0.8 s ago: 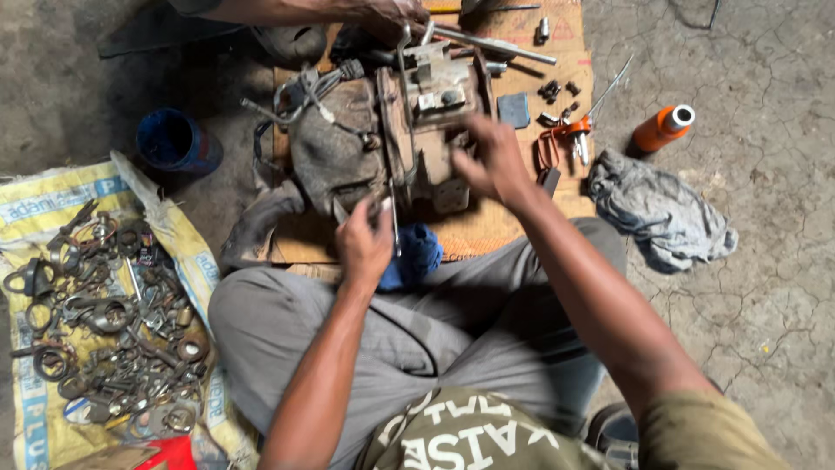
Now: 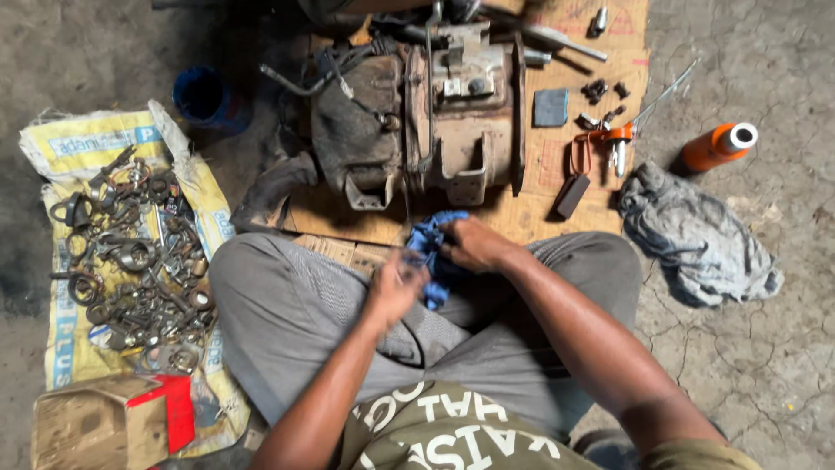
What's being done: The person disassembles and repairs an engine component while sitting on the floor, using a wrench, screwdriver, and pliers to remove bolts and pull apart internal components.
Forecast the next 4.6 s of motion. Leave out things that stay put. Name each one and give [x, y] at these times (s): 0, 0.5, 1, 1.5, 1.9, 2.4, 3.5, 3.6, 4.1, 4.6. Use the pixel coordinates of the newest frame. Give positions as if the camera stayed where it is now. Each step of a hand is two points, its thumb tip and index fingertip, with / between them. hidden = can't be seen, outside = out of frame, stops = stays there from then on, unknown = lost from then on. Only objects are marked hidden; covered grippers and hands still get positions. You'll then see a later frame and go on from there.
blue cloth rag: [434, 252] [434, 272] [434, 270] [453, 264] [444, 275] [440, 269] [441, 268] [440, 269] [449, 258] [449, 258]
small steel spanner: [408, 265] [484, 433] outside [447, 306] [423, 251] [407, 213] [403, 202] [403, 200] hidden hidden
long steel socket wrench: [555, 38] [555, 38] [555, 38] [555, 38] [555, 38] [555, 38] [555, 38] [555, 38] [555, 38] [526, 12]
left hand: [429, 277]/[423, 257] outside outside outside [491, 454]/[523, 448] [421, 234]/[410, 225] [410, 210]/[404, 214] [409, 210]/[404, 210] [419, 259]/[412, 254] [421, 260]/[416, 248]
right hand: [441, 250]/[436, 238] [430, 251]/[454, 238] [431, 247]/[449, 232] [453, 244]/[472, 234] [442, 249]/[461, 237] [439, 246]/[453, 232] [437, 245]/[456, 238] [436, 245]/[453, 238] [518, 203]/[519, 193] [551, 47]/[561, 34]

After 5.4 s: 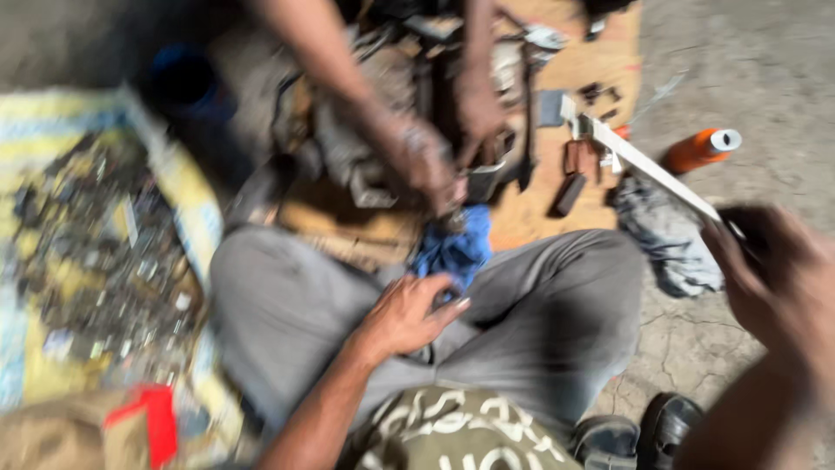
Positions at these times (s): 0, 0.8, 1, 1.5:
long steel socket wrench: [648, 168] [235, 283] [192, 282] [237, 261]
left hand: [462, 301]/[451, 279] [380, 145]/[381, 154] [374, 139]/[375, 140] [374, 139]/[363, 153]
right hand: [705, 224]/[717, 217] [412, 286]/[402, 254] [405, 278]/[396, 253] [379, 237]/[391, 230]

